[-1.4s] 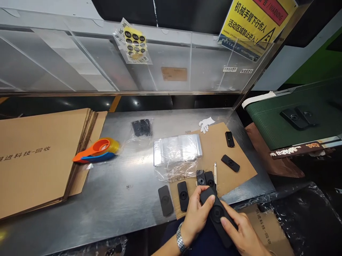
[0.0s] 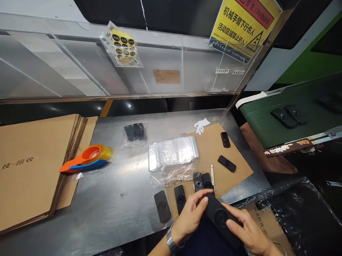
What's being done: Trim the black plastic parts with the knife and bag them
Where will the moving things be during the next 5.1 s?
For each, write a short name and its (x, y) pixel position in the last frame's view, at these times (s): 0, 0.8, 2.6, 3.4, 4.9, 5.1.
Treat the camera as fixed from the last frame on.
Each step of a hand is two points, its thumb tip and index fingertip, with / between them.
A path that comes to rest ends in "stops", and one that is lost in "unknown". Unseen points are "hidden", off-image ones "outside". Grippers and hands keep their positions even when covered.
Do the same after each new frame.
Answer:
black plastic plate with round hole: (221, 218) (217, 214) (221, 179) stops
black plastic plate with round hole: (227, 164) (227, 164) (211, 180) (209, 211) (212, 219) (214, 219)
left hand: (210, 198)/(214, 191) (210, 189)/(212, 195) (211, 193)/(206, 178) (214, 223)/(210, 206) (214, 236)/(209, 206) (216, 238)/(211, 208)
right hand: (228, 222)/(218, 199) (223, 217)/(214, 196) unknown

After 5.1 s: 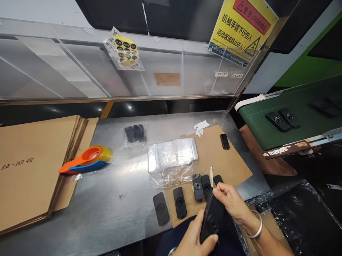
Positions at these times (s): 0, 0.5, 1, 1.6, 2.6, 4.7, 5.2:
black plastic plate with round hole: (212, 220) (212, 222) (212, 222) (214, 223) (213, 217) (230, 181) (244, 189)
left hand: (214, 240)/(210, 209) (216, 239)/(212, 211) (217, 239)/(213, 211) (221, 254)/(217, 220) (219, 240)/(216, 204) unknown
right hand: (214, 190)/(217, 200) (212, 199)/(214, 200) (211, 205)/(214, 200) (216, 188)/(215, 200) (223, 184)/(211, 185) (232, 165)/(233, 169) (265, 128)/(271, 121)

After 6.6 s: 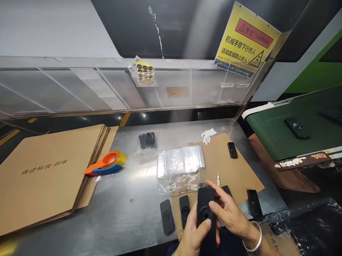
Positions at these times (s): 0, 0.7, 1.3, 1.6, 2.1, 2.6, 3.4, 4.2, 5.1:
black plastic plate with round hole: (206, 214) (207, 227) (211, 234) (213, 235) (215, 235) (216, 236) (214, 233) (206, 217) (204, 220)
left hand: (210, 219)/(211, 202) (212, 233)/(212, 214) (214, 246)/(218, 223) (219, 247)/(217, 219) (220, 247)/(217, 220) (220, 248)/(218, 220) (220, 242)/(220, 225) (200, 207)/(215, 211) (200, 209)/(195, 199)
right hand: (212, 201)/(209, 182) (211, 208)/(207, 200) (218, 207)/(209, 203) (211, 204)/(213, 216) (215, 202)/(213, 216) (214, 206)/(212, 215) (215, 221)/(210, 203) (222, 197)/(211, 194) (212, 218)/(212, 227)

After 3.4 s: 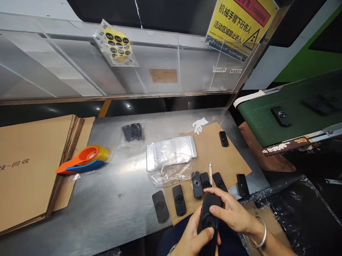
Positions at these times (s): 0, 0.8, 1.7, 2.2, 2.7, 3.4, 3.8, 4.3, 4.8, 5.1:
black plastic plate with round hole: (209, 220) (200, 206) (198, 209) (198, 209) (197, 206) (197, 204) (198, 203) (206, 203) (227, 167) (227, 165)
black plastic plate with round hole: (179, 200) (179, 200) (179, 200) (179, 200) (179, 200) (179, 200) (179, 200) (179, 200) (179, 200) (184, 186)
left hand: (214, 227)/(213, 210) (193, 197)/(209, 198) (194, 199)/(188, 188) (193, 198)/(187, 191) (191, 194)/(187, 188) (192, 192)/(187, 188) (190, 191)/(188, 186) (185, 183)/(188, 186) unknown
right hand: (209, 208)/(204, 192) (216, 185)/(205, 183) (206, 205)/(206, 213) (206, 204)/(207, 212) (205, 225)/(202, 207) (202, 206)/(201, 207) (211, 197)/(203, 201) (215, 197)/(211, 198) (230, 167)/(230, 165) (216, 170)/(216, 165)

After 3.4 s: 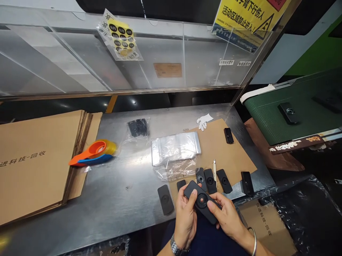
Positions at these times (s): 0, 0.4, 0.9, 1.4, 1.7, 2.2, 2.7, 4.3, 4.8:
black plastic plate with round hole: (202, 201) (204, 200) (211, 200) (232, 164) stops
black plastic plate with round hole: (181, 185) (181, 185) (181, 185) (181, 185) (186, 186) (197, 182) (200, 186) (208, 197) (216, 168)
left hand: (197, 188)/(192, 184) (195, 187)/(193, 182) (190, 179)/(193, 182) unknown
right hand: (207, 202)/(205, 203) (216, 194)/(207, 197) (219, 194)/(216, 195) (234, 164)/(235, 162) (221, 166)/(220, 162) (193, 182)/(192, 170) (199, 177)/(195, 174) (204, 194)/(201, 183) (226, 158)/(221, 160)

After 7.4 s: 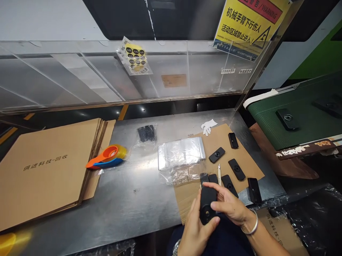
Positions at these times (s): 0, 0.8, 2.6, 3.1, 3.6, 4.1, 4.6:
black plastic plate with round hole: (208, 205) (212, 205) (218, 155) stops
black plastic plate with round hole: (287, 119) (287, 119) (273, 123) (233, 187) (229, 214) (224, 218) (223, 222)
right hand: (211, 199)/(205, 185) (207, 196)/(207, 191) (259, 135)/(265, 127) (227, 179)/(222, 164) (222, 176)/(212, 183) (217, 189)/(215, 190) (220, 184)/(218, 196)

